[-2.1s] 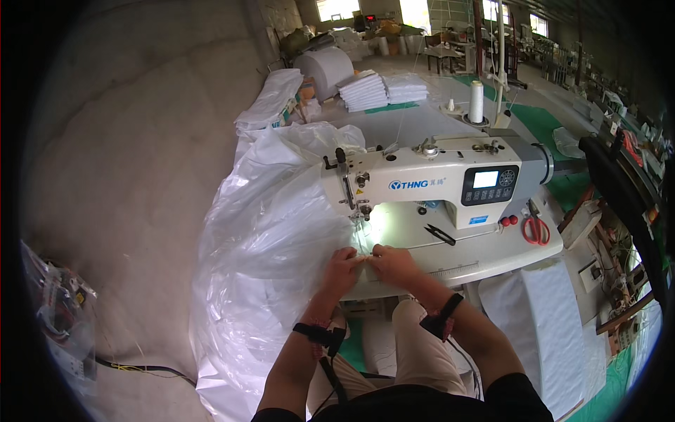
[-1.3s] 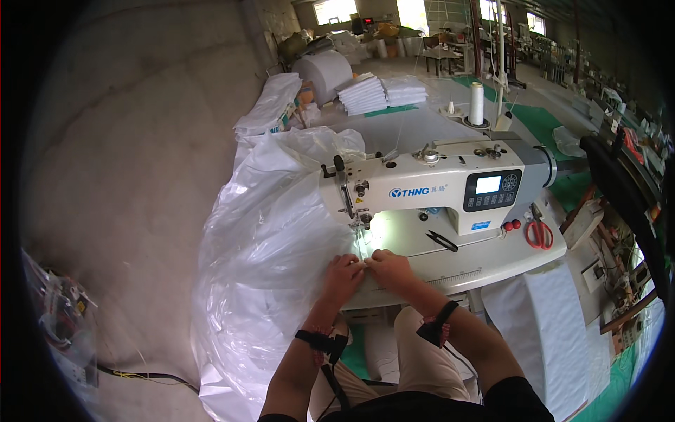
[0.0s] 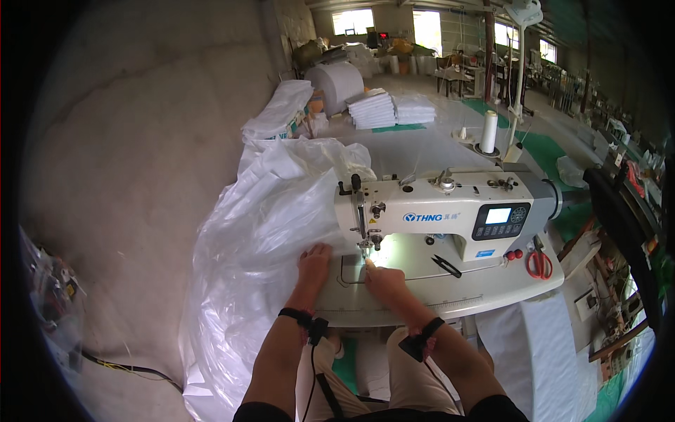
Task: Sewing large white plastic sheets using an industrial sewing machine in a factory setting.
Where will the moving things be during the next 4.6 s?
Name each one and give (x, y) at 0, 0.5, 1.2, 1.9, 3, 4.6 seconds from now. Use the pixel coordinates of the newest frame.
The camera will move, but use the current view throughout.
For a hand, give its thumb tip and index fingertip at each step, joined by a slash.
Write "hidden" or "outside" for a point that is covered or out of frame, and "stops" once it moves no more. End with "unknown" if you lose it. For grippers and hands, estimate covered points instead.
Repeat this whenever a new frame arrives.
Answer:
large translucent plastic sheet: (258, 269) (245, 288) (262, 331) (231, 324) (313, 294) hidden
white woven plastic sheet: (543, 353) (543, 353) (543, 353) (543, 353) (564, 375) (592, 389)
left hand: (326, 257)/(330, 247) (262, 281)/(262, 278) (258, 277)/(232, 262) (114, 273)/(100, 265) (280, 280)/(278, 262) unknown
right hand: (367, 278)/(368, 265) (347, 355)/(341, 352) (428, 367)/(422, 352) (327, 383)/(332, 390) (527, 374)/(528, 371) (556, 375)/(564, 364)

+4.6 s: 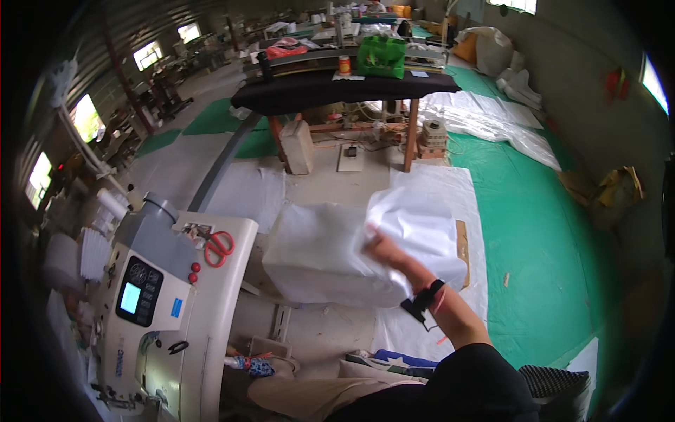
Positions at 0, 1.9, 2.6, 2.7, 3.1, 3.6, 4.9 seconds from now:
white woven plastic sheet: (406, 232) outside hidden hidden hidden hidden hidden
white woven plastic sheet: (322, 253) (374, 293) (334, 265) (316, 289) stops
right hand: (369, 253)/(363, 239) (368, 195)/(371, 171) (377, 326)/(359, 317) (353, 346)/(337, 333) outside unknown

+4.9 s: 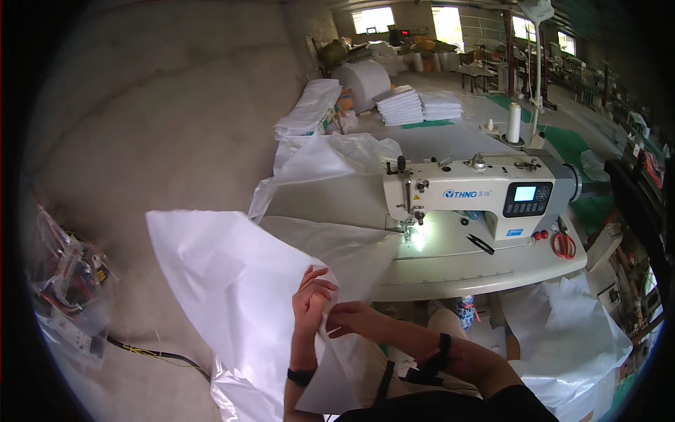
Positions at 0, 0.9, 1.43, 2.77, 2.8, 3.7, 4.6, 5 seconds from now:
large translucent plastic sheet: (327, 253) hidden hidden (403, 340) (404, 340) (405, 341) (413, 332) (415, 333)
white woven plastic sheet: (253, 301) (290, 273) (292, 283) (293, 302) (293, 302) (300, 319) (313, 314) (309, 315)
left hand: (323, 294)/(331, 298) (361, 217)/(356, 213) (385, 254)/(386, 240) (392, 245)/(391, 242) (397, 247)/(395, 244) (398, 248)/(394, 245) (397, 238)/(392, 238) (398, 240)/(395, 241)
right hand: (333, 316)/(323, 313) (349, 317)/(345, 326) (361, 330)/(362, 327) (395, 290)/(398, 270) (395, 291)/(398, 271) (414, 331)/(415, 338) (401, 247)/(402, 252) (405, 246)/(403, 246)

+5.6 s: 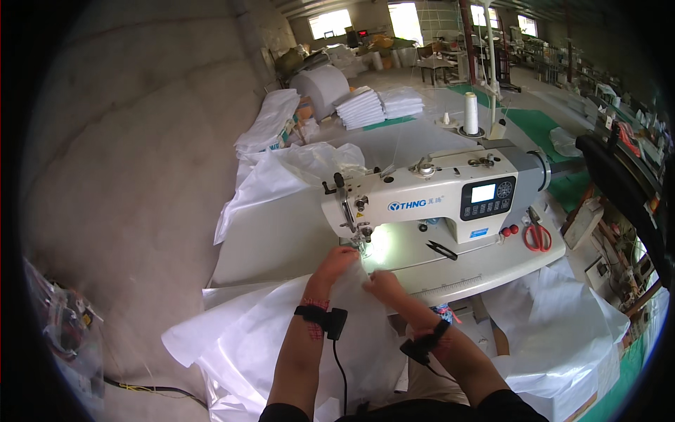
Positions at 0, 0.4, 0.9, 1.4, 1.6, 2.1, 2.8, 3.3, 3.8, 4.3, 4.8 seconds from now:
large translucent plastic sheet: (385, 348) (385, 345) (385, 349) (378, 357) (374, 358) (369, 351) (379, 356) (383, 346) (380, 350) (376, 347) (365, 345)
white woven plastic sheet: (276, 343) (278, 341) (278, 337) (279, 332) (278, 331) (276, 322) (278, 328) (281, 321) (282, 321) (278, 322) (274, 314)
left hand: (358, 252)/(359, 255) (360, 254)/(360, 255) (364, 255)/(356, 260) (362, 261)/(360, 254) (361, 274)/(362, 261) (359, 268)/(362, 257) (371, 271)/(366, 264) (371, 269)/(368, 261) (371, 271)/(368, 264) (365, 276)/(362, 263) (359, 261)/(359, 254)
right hand: (366, 283)/(371, 279) (374, 255)/(370, 261) (367, 273)/(369, 271) (371, 283)/(372, 271) (368, 282)/(369, 270) (363, 281)/(366, 267) (376, 288)/(377, 282) (377, 233)/(374, 237) (376, 231)/(374, 238) (370, 265)/(367, 260) (372, 274)/(366, 266)

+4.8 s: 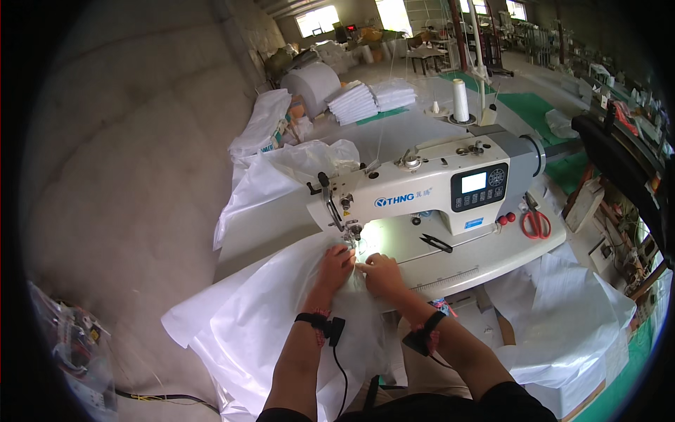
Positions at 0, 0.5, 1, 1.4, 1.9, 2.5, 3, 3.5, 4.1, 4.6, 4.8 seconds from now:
large translucent plastic sheet: (364, 343) (363, 340) (326, 366) (301, 418) outside outside outside outside outside outside outside
white woven plastic sheet: (272, 316) (283, 311) (271, 283) (270, 312) (263, 331) (266, 342) (266, 352) (262, 368) (258, 367) (253, 362) (261, 356)
left hand: (353, 259)/(353, 251) (283, 306)/(280, 300) (282, 261)/(280, 251) (264, 298)/(257, 292) (347, 410)/(345, 402) (283, 392)/(271, 384) (237, 391)/(233, 376) outside (243, 396)/(241, 394) (257, 405)/(257, 405) (257, 404)/(258, 404)
right hand: (366, 272)/(360, 264) (377, 360)/(381, 354) (339, 406)/(342, 404) (351, 389)/(352, 390) (350, 405)/(351, 405) (345, 400)/(341, 403) (341, 393)/(334, 398) outside outside outside (305, 419)/(307, 417)

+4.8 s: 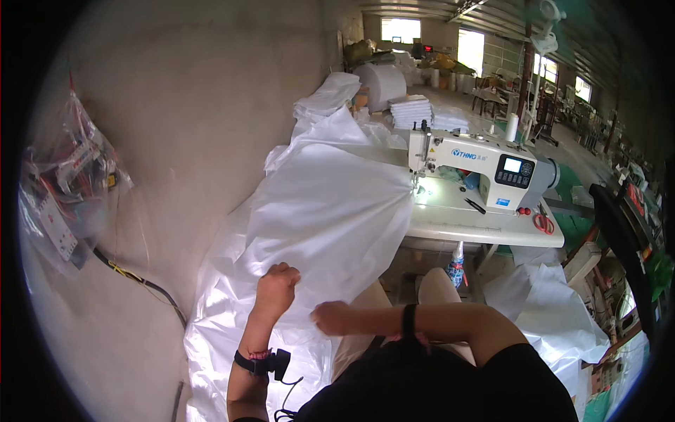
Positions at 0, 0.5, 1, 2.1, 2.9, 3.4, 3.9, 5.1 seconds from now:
large translucent plastic sheet: (227, 353) (230, 345) (233, 330) (242, 332) (229, 335) (232, 332) (248, 316) (273, 285)
white woven plastic sheet: (322, 232) (321, 233) (326, 234) (333, 242) (325, 239) (326, 239) (339, 241) (348, 228)
left hand: (295, 278)/(297, 278) (298, 284)/(298, 284) (319, 302)/(317, 302) (355, 313)/(353, 316) (319, 292)/(318, 291) (322, 297)/(319, 297) (354, 299)/(361, 295) (406, 328)/(398, 330)
right hand: (321, 324)/(322, 324) (374, 287)/(373, 282) (353, 329)/(349, 324) (368, 318)/(359, 307) (343, 328)/(338, 324) (343, 339)/(341, 335) (351, 347)/(350, 343) (410, 220)/(416, 214)

